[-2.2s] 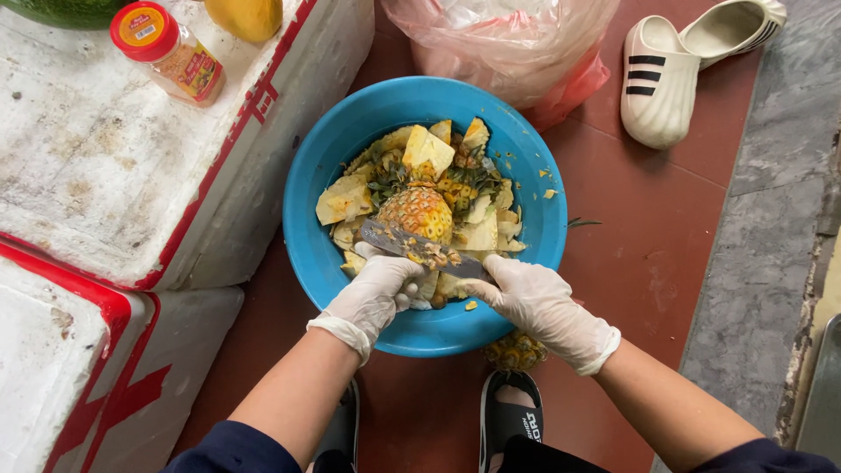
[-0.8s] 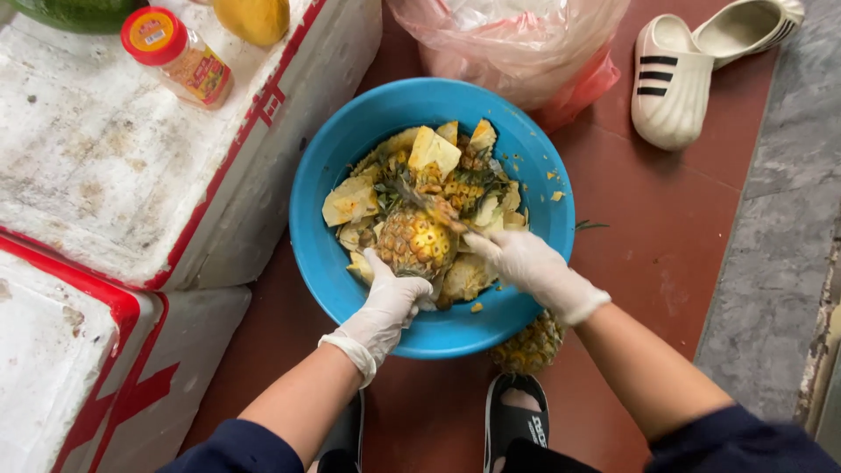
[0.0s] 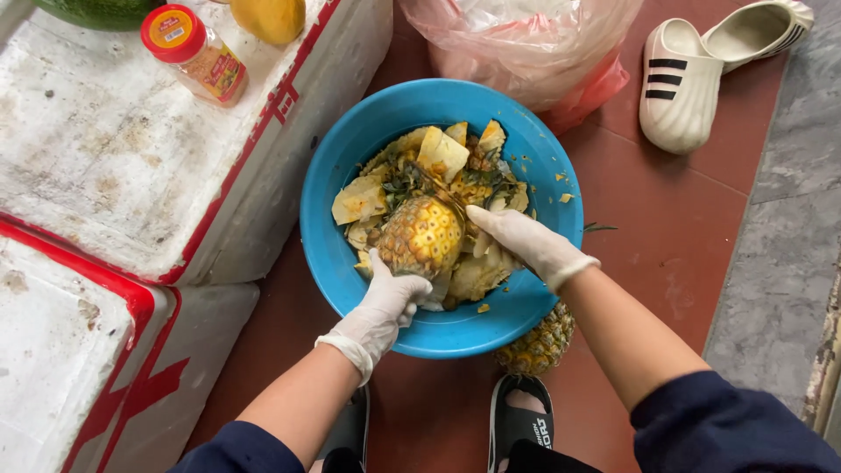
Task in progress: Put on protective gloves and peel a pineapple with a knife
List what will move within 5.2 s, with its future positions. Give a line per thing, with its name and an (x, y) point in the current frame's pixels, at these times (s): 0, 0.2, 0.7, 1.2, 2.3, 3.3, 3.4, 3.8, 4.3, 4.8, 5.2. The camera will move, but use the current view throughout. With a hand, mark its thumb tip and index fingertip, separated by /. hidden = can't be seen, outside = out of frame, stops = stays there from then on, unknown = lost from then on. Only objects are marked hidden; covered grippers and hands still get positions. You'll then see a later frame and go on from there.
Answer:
partly peeled pineapple: (422, 236) (419, 221) (422, 221) (421, 226) (414, 238) (427, 223) (427, 222) (432, 220) (431, 227) (425, 233) (425, 238)
large kitchen knife: (449, 200) (447, 232) (435, 246) (431, 220) (435, 203) (450, 254) (450, 251) (425, 221) (435, 215) (442, 213) (450, 217)
left hand: (429, 291)/(378, 254) (433, 268)/(388, 251) (435, 269)/(405, 255) (439, 272)/(383, 255) (434, 276)/(378, 256) (427, 278)/(385, 234) (430, 272)/(407, 247) (436, 274)/(386, 225) (437, 279)/(375, 219) (434, 283)/(374, 221) (429, 292)/(373, 228)
right hand: (464, 212)/(477, 258) (474, 246)/(496, 281) (463, 268)/(498, 278) (449, 237)/(480, 259) (452, 220)/(479, 249) (474, 285)/(506, 288) (472, 285)/(511, 287) (444, 247)/(483, 255) (454, 247)/(484, 254) (457, 233)/(493, 256) (459, 235)/(488, 269)

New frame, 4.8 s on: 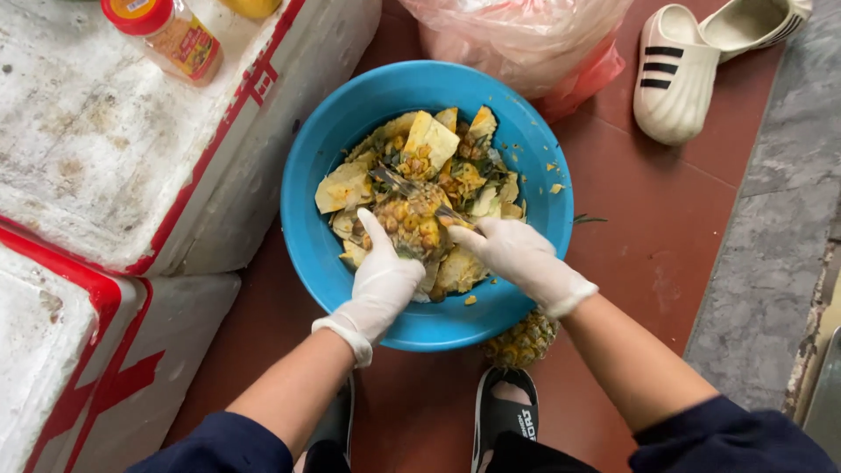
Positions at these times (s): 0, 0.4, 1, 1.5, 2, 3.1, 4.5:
large kitchen knife: (431, 205) (439, 210) (432, 207) (432, 196) (468, 189) (420, 244) (407, 191)
left hand: (421, 278)/(359, 212) (416, 287)/(358, 219) (409, 296)/(354, 225) (410, 300)/(355, 232) (421, 265)/(373, 241) (417, 264)/(403, 253) (421, 267)/(358, 230)
right hand: (445, 226)/(483, 249) (447, 228)/(477, 263) (447, 216)/(468, 257) (437, 204)/(457, 247) (476, 200)/(478, 258) (450, 274)/(486, 280) (426, 216)/(458, 240)

